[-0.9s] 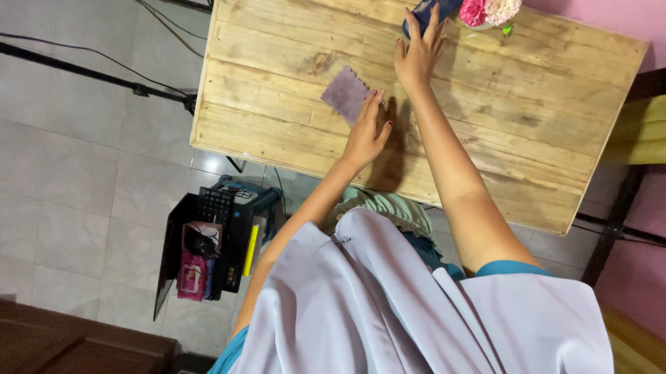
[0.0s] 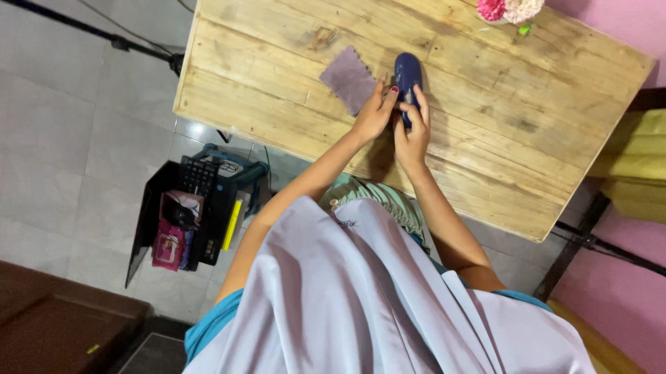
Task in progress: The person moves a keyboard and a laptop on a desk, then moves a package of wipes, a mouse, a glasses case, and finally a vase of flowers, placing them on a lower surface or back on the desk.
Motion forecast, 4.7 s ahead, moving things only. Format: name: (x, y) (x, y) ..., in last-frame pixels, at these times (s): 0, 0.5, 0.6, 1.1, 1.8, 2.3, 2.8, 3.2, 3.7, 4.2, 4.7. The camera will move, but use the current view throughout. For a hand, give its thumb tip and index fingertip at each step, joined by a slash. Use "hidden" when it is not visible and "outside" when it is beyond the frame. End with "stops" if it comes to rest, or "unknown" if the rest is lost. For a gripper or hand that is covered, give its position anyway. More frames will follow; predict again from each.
dark blue glasses case: (408, 88) (316, 107) (292, 120) (213, 199) (162, 258) (166, 246) stops
left hand: (395, 90)/(385, 72) (321, 113)/(307, 101) (299, 124)/(282, 114) (221, 199)/(210, 203) (170, 263)/(162, 278) (170, 254)/(158, 266) (172, 254)/(156, 269) (177, 254)/(156, 272) (200, 241)/(172, 253) (206, 214)/(170, 212) (273, 155)/(242, 132)
right hand: (397, 115)/(398, 108) (321, 146)/(319, 121) (300, 154)/(294, 127) (229, 214)/(205, 192) (173, 255)/(141, 251) (178, 233)/(154, 231) (181, 238)/(156, 233) (174, 254)/(145, 250) (192, 242)/(161, 235) (205, 213)/(174, 196) (275, 154)/(257, 126)

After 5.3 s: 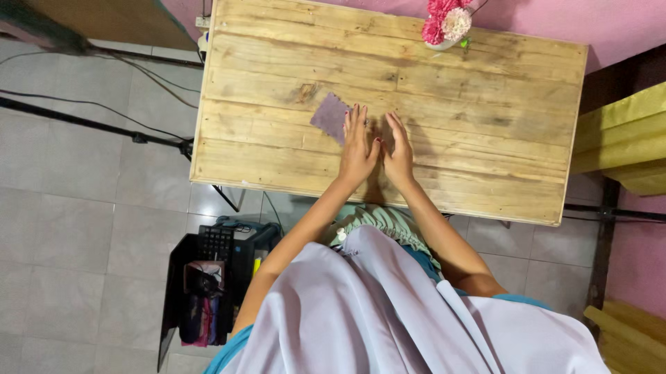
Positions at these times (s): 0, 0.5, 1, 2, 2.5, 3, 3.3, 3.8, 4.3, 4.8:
white vase of pink flowers: (444, 26) (444, 26) (446, 31) (414, 68) (306, 115) (233, 202) (217, 236) (207, 252) (202, 255) (204, 261)
left hand: (377, 141)/(363, 107) (402, 100)/(390, 63) (422, 65)/(408, 27) (399, 106)/(387, 64) (324, 152)/(315, 138) (250, 220)/(249, 209) (233, 248)/(218, 242) (234, 253)/(202, 268) (226, 260)/(203, 268) (232, 261)/(226, 263)
right hand: (381, 140)/(388, 114) (427, 87)/(446, 71) (454, 49)/(461, 44) (418, 78)/(423, 65) (322, 127)/(323, 98) (253, 199)/(235, 177) (233, 230)/(218, 214) (222, 243)/(215, 230) (209, 240)/(206, 232) (213, 252)/(211, 235)

